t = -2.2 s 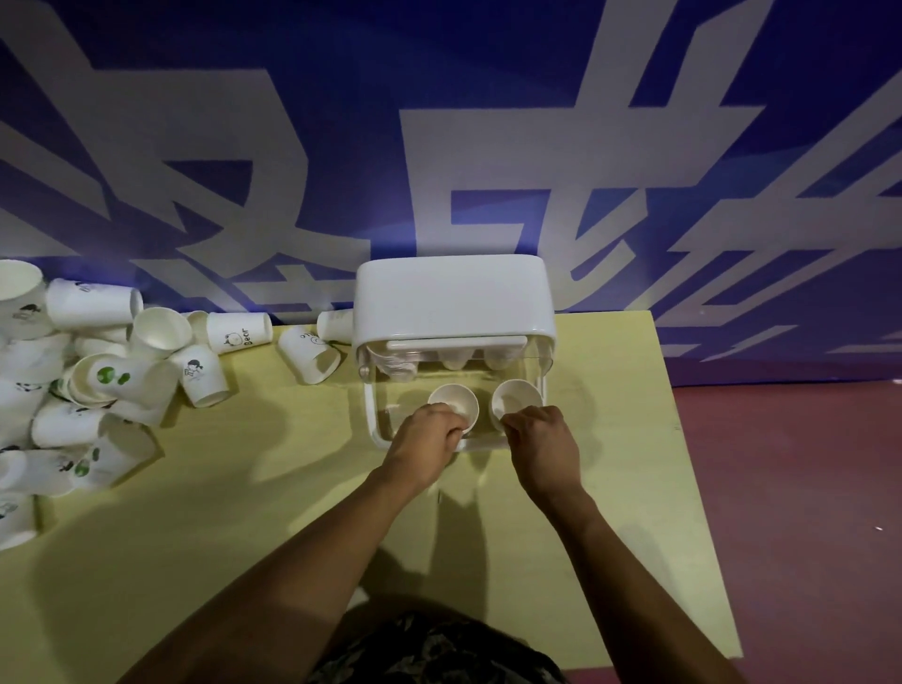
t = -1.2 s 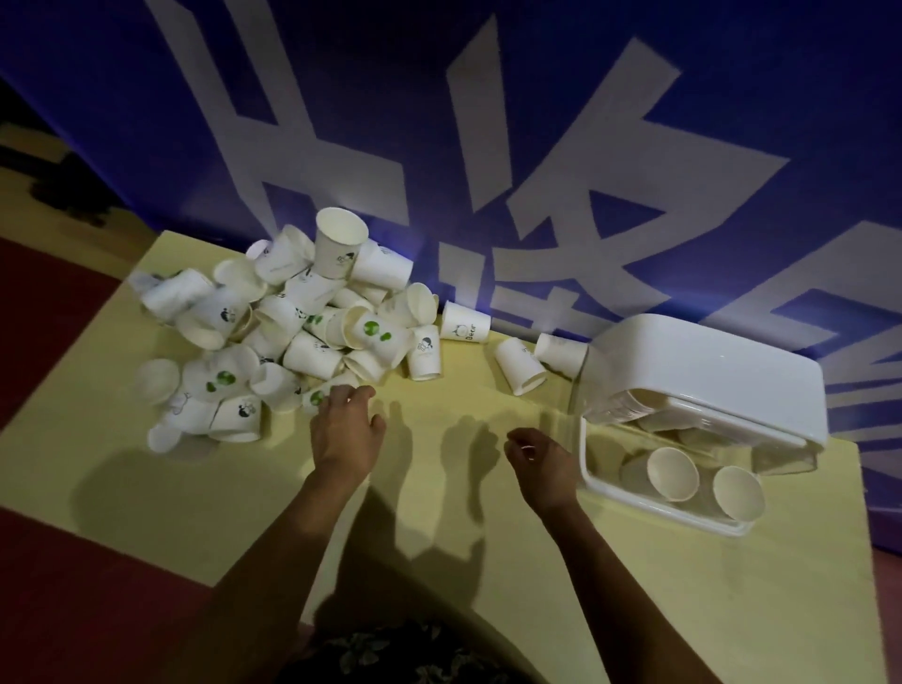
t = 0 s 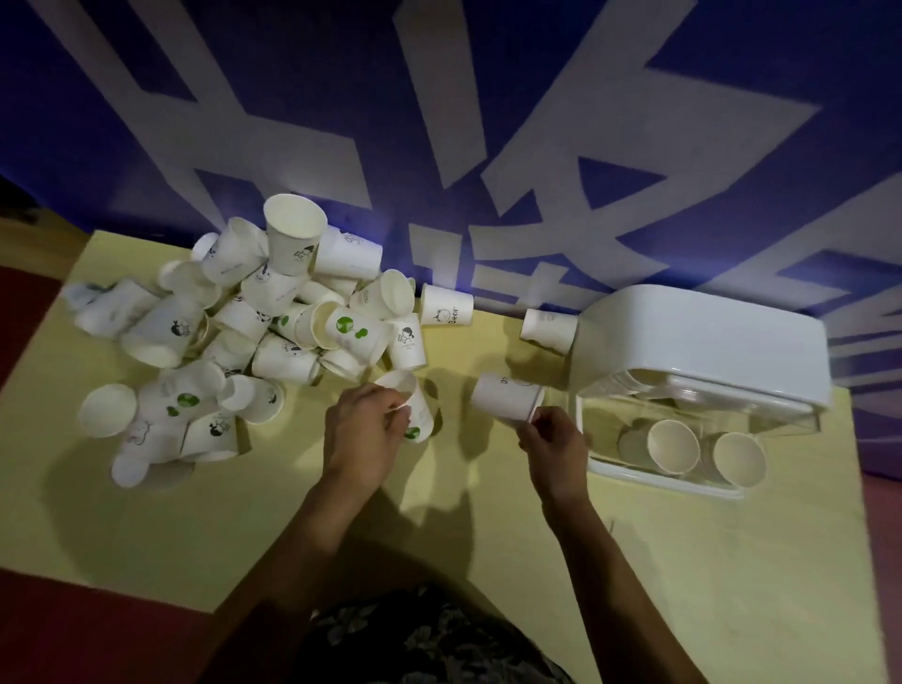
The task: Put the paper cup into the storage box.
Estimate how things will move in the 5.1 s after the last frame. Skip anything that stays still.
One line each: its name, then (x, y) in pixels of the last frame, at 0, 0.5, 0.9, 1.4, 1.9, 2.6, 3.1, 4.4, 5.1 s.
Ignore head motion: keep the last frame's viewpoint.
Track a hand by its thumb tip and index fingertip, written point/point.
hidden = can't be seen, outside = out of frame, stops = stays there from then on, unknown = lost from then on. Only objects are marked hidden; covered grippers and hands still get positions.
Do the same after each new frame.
paper cup with green print: (406, 405) (586, 432) (685, 446) (672, 447) (672, 444) (672, 444) (672, 444) (672, 444) hidden
white printed paper cup: (507, 399) (668, 456) (800, 472) (745, 466) (738, 461) (738, 461) (738, 461) (738, 461) hidden
paper cup with dark cartoon: (406, 341) (406, 341) (406, 341) (406, 341) (406, 341) (406, 341) (409, 326) (571, 418) (667, 444)
white printed paper cup: (548, 330) (548, 330) (548, 330) (548, 330) (548, 330) (548, 330) (522, 337) (687, 468) (744, 462)
left hand: (403, 408)/(403, 401) (599, 455)/(601, 463) (707, 484)/(704, 482) (696, 472)/(692, 479) (634, 460)/(635, 456) (434, 382)/(429, 348) (435, 344)/(420, 326) (580, 464)/(591, 452) (689, 477)/(694, 468)
right hand: (522, 428)/(521, 426) (692, 497)/(687, 486) (804, 520)/(797, 495) (759, 505)/(737, 485) (706, 494)/(698, 479) (538, 372)/(536, 345) (517, 355)/(526, 313) (686, 506)/(687, 490) (759, 502)/(736, 482)

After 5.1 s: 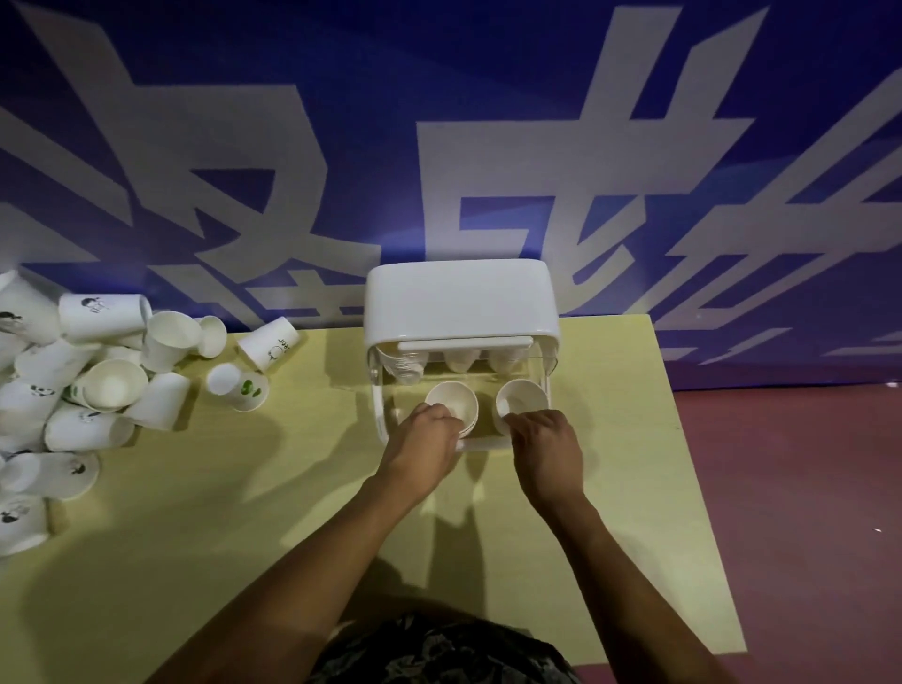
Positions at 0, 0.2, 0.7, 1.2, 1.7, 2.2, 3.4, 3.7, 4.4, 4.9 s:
paper cup with green print: (237, 385) (237, 385) (237, 385) (235, 381) (227, 386) (215, 436) (446, 398) (452, 405) stops
paper cup with bear drawing: (268, 343) (268, 343) (268, 343) (268, 343) (264, 350) (255, 407) (529, 404) (522, 399) (512, 407) (512, 407)
left hand: (454, 431)/(467, 421) (459, 423)/(470, 417) (321, 440)/(327, 426) (227, 397)/(208, 358) (210, 393)/(192, 372) (180, 450)/(189, 445) (438, 428)/(453, 420) (457, 427)/(467, 423) (178, 483)/(187, 464) outside
right hand: (526, 436)/(507, 424) (522, 435)/(506, 426) (414, 447)/(403, 435) (283, 399)/(274, 373) (268, 364)/(260, 331) (249, 433)/(257, 430) (534, 437)/(522, 444) (523, 431)/(512, 432) (277, 497)/(278, 491) (54, 536)/(59, 519)

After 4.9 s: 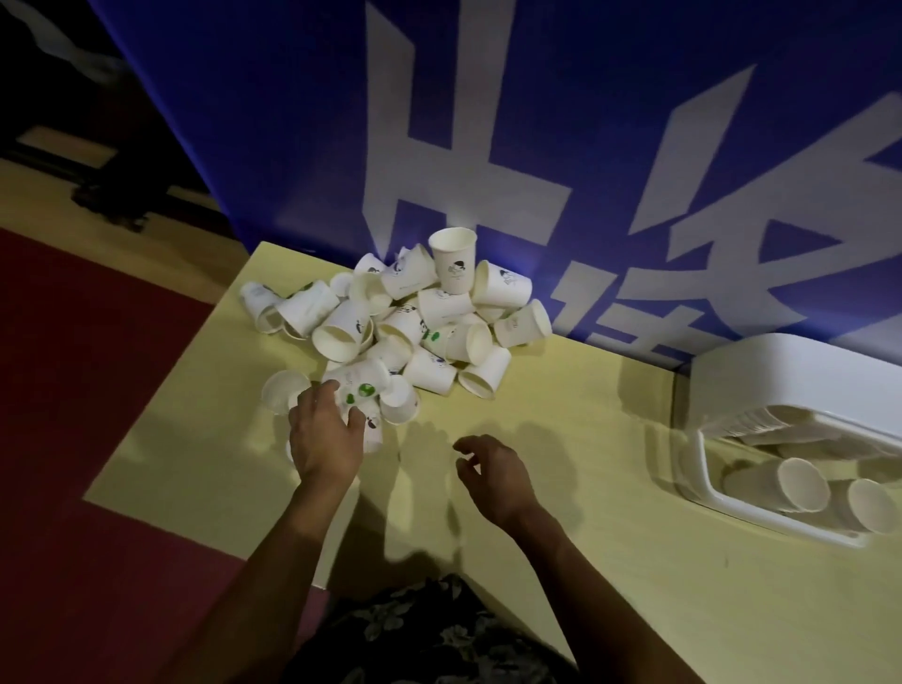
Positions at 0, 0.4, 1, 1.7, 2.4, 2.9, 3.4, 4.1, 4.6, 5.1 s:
paper cup with green print: (361, 385) (367, 378) (414, 386) (513, 467) (666, 464) (849, 471) (802, 480) stops
paper cup with dark cartoon: (397, 401) (404, 398) (478, 391) (604, 447) (724, 482) outside (869, 505) stops
paper cup with green print: hidden hidden hidden (554, 420) (554, 420) (554, 420) (554, 420) (554, 420) (554, 420) (443, 456)
left hand: (352, 413)/(335, 390) (342, 384)/(334, 380) (396, 385)/(401, 381) (507, 463)/(509, 458) (681, 477)/(681, 467) (878, 497)/(869, 492) (834, 502)/(826, 501) (567, 486)/(559, 473) (436, 446)/(442, 458) (411, 422)/(416, 432)
right hand: (461, 461)/(455, 447) (396, 412)/(403, 369) (480, 407)/(502, 393) (580, 476)/(603, 448) (752, 506)/(751, 510) outside (883, 533)/(863, 526) (656, 526)/(641, 525) (509, 501)/(502, 509) (461, 472)/(460, 475)

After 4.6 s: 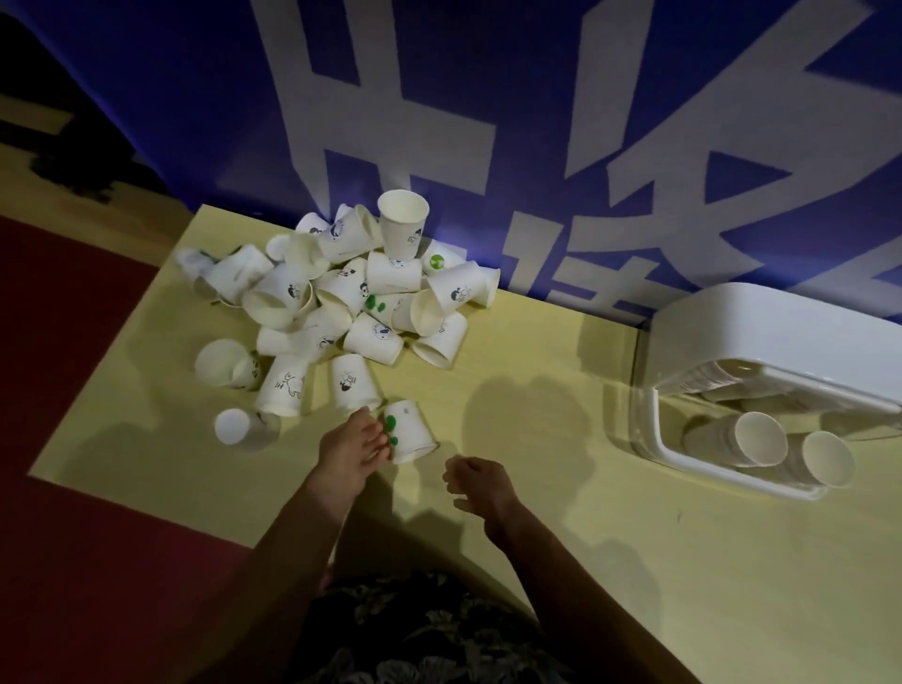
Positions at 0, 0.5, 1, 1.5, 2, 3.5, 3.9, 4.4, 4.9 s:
paper cup with dark cartoon: (354, 384) (354, 384) (389, 379) (517, 368) (724, 414) (758, 439) stops
paper cup with green print: (406, 430) (396, 431) (444, 414) (587, 418) (821, 442) (821, 459) stops
paper cup with blue logo: (374, 338) (374, 338) (374, 338) (374, 338) (374, 338) (374, 338) (381, 336) (408, 364) (451, 367)
paper cup with dark cartoon: (440, 340) (440, 340) (440, 340) (440, 340) (440, 340) (440, 340) (440, 340) (477, 352) (548, 386)
left hand: (373, 412)/(383, 424) (351, 389)/(356, 399) (372, 386)/(375, 389) (506, 383)/(498, 393) (745, 434)/(745, 433) (452, 371)/(442, 357) (384, 338)/(363, 312) (391, 351)/(383, 336) (448, 375)/(451, 370)
right hand: (450, 466)/(443, 473) (402, 438)/(401, 441) (436, 422)/(436, 421) (604, 437)/(593, 444) (857, 478)/(861, 462) (532, 420)/(524, 417) (443, 354)/(436, 362) (472, 366)/(471, 365) (557, 405)/(555, 407)

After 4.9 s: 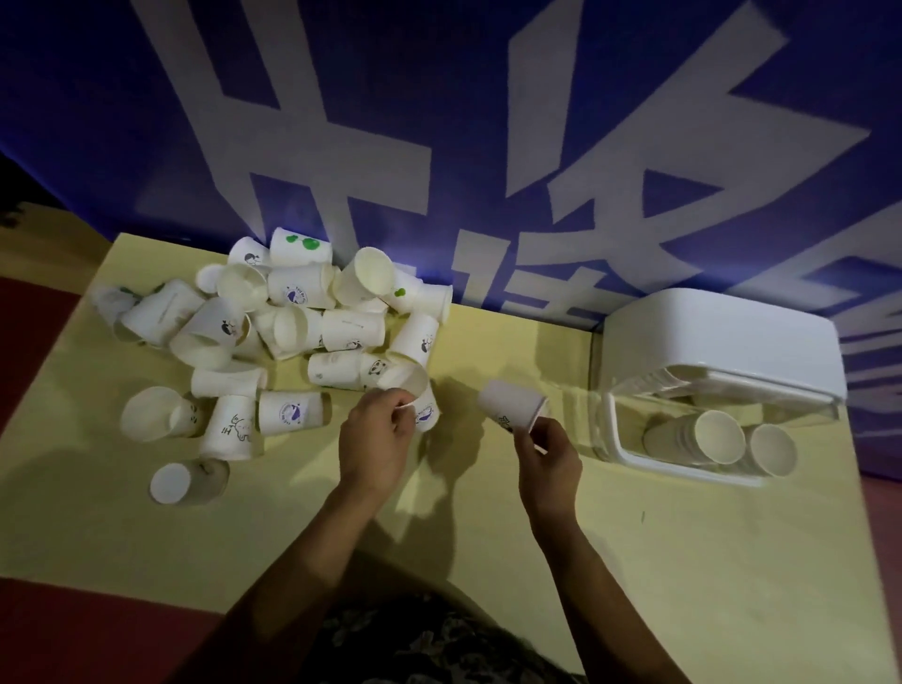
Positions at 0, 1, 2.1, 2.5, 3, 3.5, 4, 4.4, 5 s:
paper cup with blue logo: (411, 395) (746, 434) (715, 438) (715, 438) (715, 438) (715, 438) hidden hidden hidden
paper cup with dark cartoon: (512, 405) (814, 453) (776, 450) (776, 450) (776, 450) (776, 450) (776, 450) hidden hidden
paper cup with blue logo: (292, 412) (292, 412) (360, 513) (363, 516) (315, 467) (441, 400) (687, 414) (748, 430) (725, 433)
paper cup with panda print: (371, 371) (371, 371) (371, 371) (371, 371) (375, 423) (530, 406) (770, 440) (829, 455) (782, 449)
left hand: (408, 407)/(411, 401) (769, 464)/(763, 469) (394, 533)/(357, 540) (346, 531)/(347, 538) (289, 474)/(290, 488) (448, 420)/(447, 427) (723, 442)/(715, 449) (771, 462)/(766, 464) (734, 448)/(732, 444)
right hand: (522, 427)/(520, 429) (831, 492)/(815, 484) (528, 525)/(517, 517) (425, 508)/(417, 507) (381, 435)/(383, 441) (529, 440)/(528, 425) (780, 475)/(779, 458) (838, 488)/(825, 480) (783, 476)/(776, 461)

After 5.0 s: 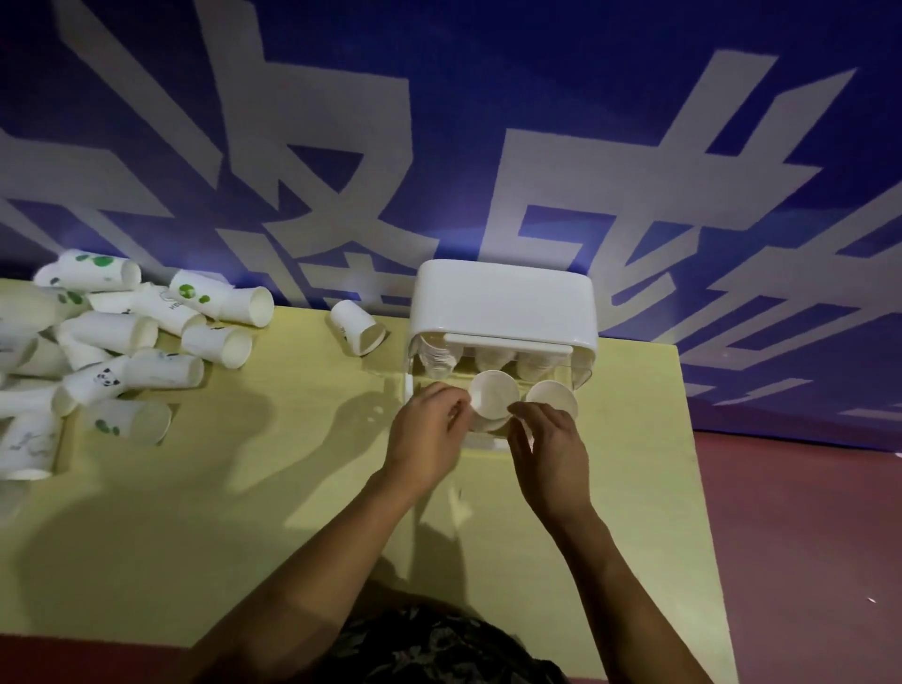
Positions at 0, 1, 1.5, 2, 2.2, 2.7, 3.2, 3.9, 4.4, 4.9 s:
paper cup with green print: (130, 420) (152, 408) (171, 414) (218, 376) (239, 380) (270, 348) (259, 418) (294, 370) (477, 382) (490, 395)
paper cup with dark cartoon: (357, 327) (316, 313) (311, 316) (312, 319) (321, 317) (302, 363) (317, 408) (378, 376) (563, 400) (551, 403)
left hand: (466, 405)/(471, 402) (143, 412)/(133, 392) (128, 400)/(139, 390) (178, 382)/(168, 376) (194, 386)/(207, 375) (227, 381)/(243, 358) (248, 437)/(250, 432) (288, 380)/(298, 374) (475, 407)/(481, 411) (494, 411)/(497, 416)
right hand: (515, 427)/(511, 414) (327, 345)/(342, 336) (316, 338)/(340, 342) (326, 351)/(335, 357) (334, 330)/(350, 347) (340, 372)/(341, 376) (337, 429)/(354, 423) (398, 406)/(395, 406) (554, 432)/(553, 418) (551, 445)/(542, 452)

